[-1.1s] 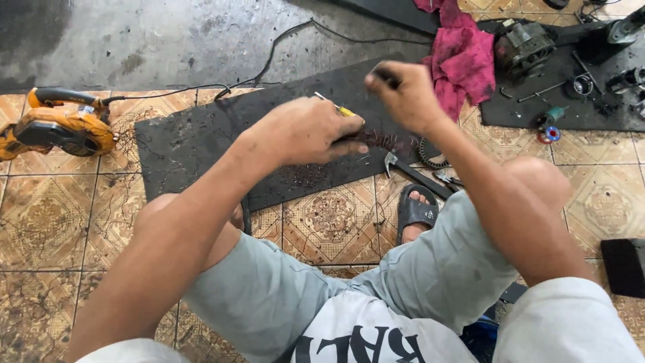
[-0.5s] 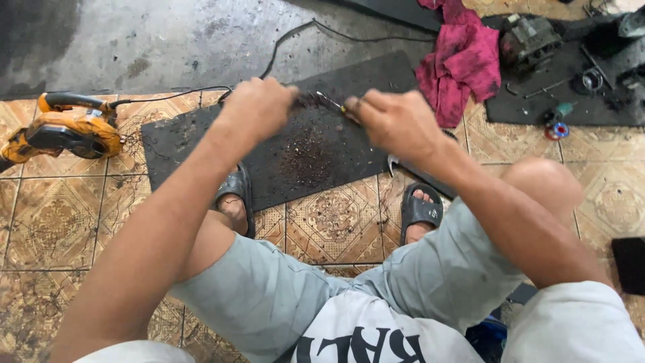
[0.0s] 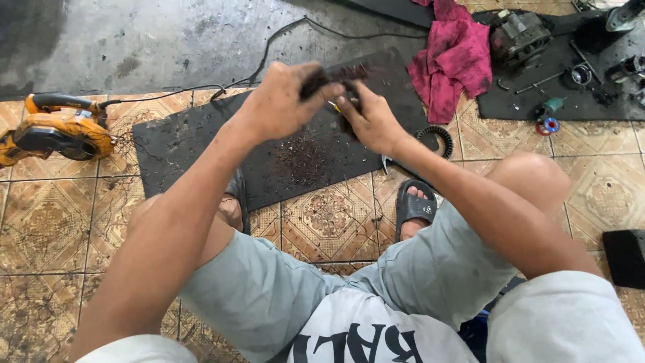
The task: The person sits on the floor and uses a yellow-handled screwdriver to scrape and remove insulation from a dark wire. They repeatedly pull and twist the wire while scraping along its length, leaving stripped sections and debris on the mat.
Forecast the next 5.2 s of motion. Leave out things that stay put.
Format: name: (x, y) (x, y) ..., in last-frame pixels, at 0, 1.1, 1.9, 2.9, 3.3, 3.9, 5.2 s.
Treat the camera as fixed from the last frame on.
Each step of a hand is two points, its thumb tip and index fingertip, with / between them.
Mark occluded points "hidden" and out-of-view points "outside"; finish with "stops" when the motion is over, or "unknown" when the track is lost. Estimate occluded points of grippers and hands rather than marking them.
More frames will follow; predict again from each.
bundle of dark copper wire: (333, 78) (317, 88) (296, 55) (299, 36) (287, 32) (374, 165) (339, 102)
left hand: (340, 89)/(323, 95) (316, 94)/(309, 93) (296, 69)/(287, 73) (295, 54)/(289, 33) (286, 40)/(278, 49) (364, 175)/(350, 146) (329, 105)/(327, 94)
right hand: (337, 98)/(343, 105) (324, 145)/(337, 146) (327, 142)/(332, 133) (344, 113)/(335, 93) (333, 179)/(300, 162) (390, 56)/(400, 58) (356, 117)/(362, 110)

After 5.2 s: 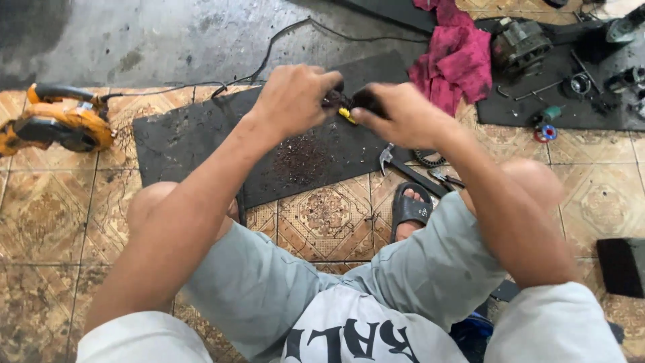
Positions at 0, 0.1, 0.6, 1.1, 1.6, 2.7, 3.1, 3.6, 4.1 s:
bundle of dark copper wire: (341, 100) (341, 104) (357, 80) (348, 66) (344, 101) (338, 88) (335, 78) (337, 97) (344, 65)
left hand: (331, 102)/(328, 92) (335, 116)/(331, 101) (307, 61)/(338, 91) (336, 90)/(325, 116) (334, 83)/(326, 114) (323, 75)/(299, 103) (315, 51)/(304, 99) (337, 81)/(330, 119) (321, 44)/(325, 77)
right hand: (357, 114)/(363, 107) (348, 114)/(365, 124) (370, 86)/(371, 95) (360, 79)/(374, 66) (351, 112)/(356, 128) (348, 95)/(359, 116) (342, 92)/(347, 74) (343, 105)/(356, 122) (344, 79)/(366, 76)

